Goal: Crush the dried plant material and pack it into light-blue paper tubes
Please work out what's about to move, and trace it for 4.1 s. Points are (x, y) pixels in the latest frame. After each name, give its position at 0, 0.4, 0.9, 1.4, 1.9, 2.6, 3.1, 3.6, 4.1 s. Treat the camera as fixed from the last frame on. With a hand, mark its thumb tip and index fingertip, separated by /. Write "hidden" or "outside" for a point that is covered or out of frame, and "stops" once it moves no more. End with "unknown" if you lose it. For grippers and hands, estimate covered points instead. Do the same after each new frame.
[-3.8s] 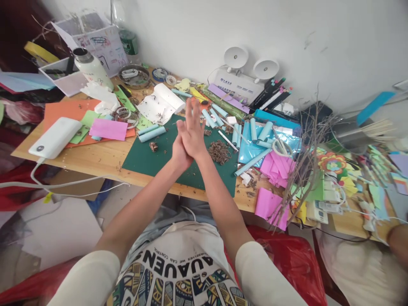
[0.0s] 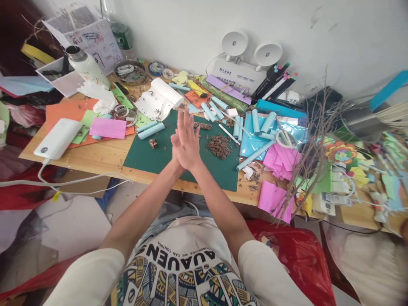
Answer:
clump of brown dried plant material: hidden hidden hidden hidden (186, 147) (200, 144) (189, 146) (187, 145) (185, 147)
right hand: (172, 135)/(183, 112) (170, 130)/(189, 103) (175, 130)/(187, 107) (172, 129)/(185, 101) (205, 125)/(200, 102) (197, 147)/(195, 138) (197, 147)/(193, 147) (194, 148)/(191, 142) (195, 147)/(192, 149)

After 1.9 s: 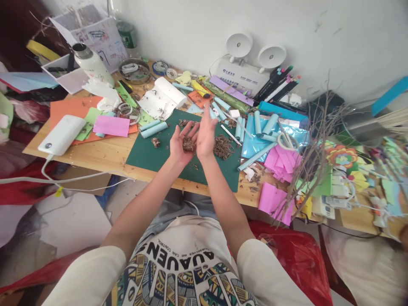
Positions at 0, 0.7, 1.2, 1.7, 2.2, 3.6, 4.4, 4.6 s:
clump of brown dried plant material: (189, 145) (203, 143) (192, 144) (190, 144) (187, 145) (189, 142) (184, 143) (188, 144)
left hand: (178, 125)/(193, 120) (198, 135)/(201, 131) (198, 146)/(197, 139) (197, 145)/(196, 141) (193, 146)/(194, 141) (192, 142)/(191, 139) (190, 141)/(190, 139) (195, 144)/(194, 140)
right hand: (209, 123)/(204, 101) (200, 146)/(198, 137) (200, 145)/(196, 146) (197, 146)/(194, 141) (198, 146)/(194, 147) (194, 143)/(192, 140) (201, 140)/(200, 137) (196, 144)/(195, 140)

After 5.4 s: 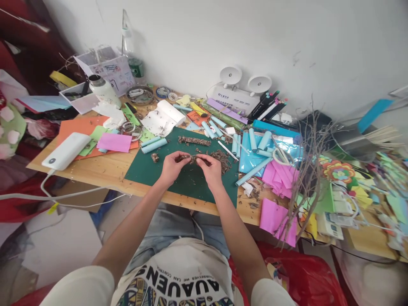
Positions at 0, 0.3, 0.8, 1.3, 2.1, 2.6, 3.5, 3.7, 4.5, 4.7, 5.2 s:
clump of brown dried plant material: (189, 159) (189, 162) (183, 160) (190, 157) (189, 166) (189, 165) (186, 162) (185, 164) (187, 163) (187, 162) (182, 164)
left hand: (191, 160)/(190, 158) (194, 162)/(192, 158) (191, 161)/(188, 158) (189, 161)/(189, 157) (181, 167)/(186, 160) (185, 169)/(192, 159) (188, 166)/(190, 158) (187, 165)/(189, 163) (184, 161)/(186, 161) (185, 163)/(188, 159) (182, 161)/(186, 161)
right hand: (197, 160)/(195, 156) (200, 159)/(198, 157) (198, 157)/(196, 155) (193, 158)/(192, 154) (196, 169)/(195, 158) (191, 172)/(188, 159) (191, 164)/(192, 159) (190, 164)/(190, 160) (192, 163)/(192, 161) (190, 163)/(189, 157) (193, 160)/(192, 158)

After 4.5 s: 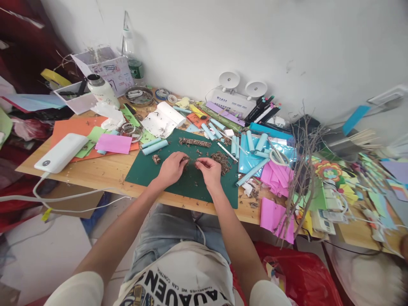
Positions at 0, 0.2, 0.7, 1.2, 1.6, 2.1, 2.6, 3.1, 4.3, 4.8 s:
left hand: (187, 161)/(188, 161) (188, 163)/(190, 159) (185, 161)/(189, 161) (183, 171)/(188, 163) (182, 165)/(182, 163) (188, 170)/(187, 157) (183, 168)/(183, 162) (189, 170)/(189, 156) (180, 143)/(182, 135) (184, 161)/(188, 162)
right hand: (195, 162)/(195, 161) (193, 163)/(191, 157) (195, 160)/(194, 158) (193, 168)/(190, 163) (197, 156)/(195, 159) (196, 151)/(189, 150) (203, 151)/(194, 154) (202, 152)/(194, 154) (199, 151)/(197, 146) (197, 156)/(192, 156)

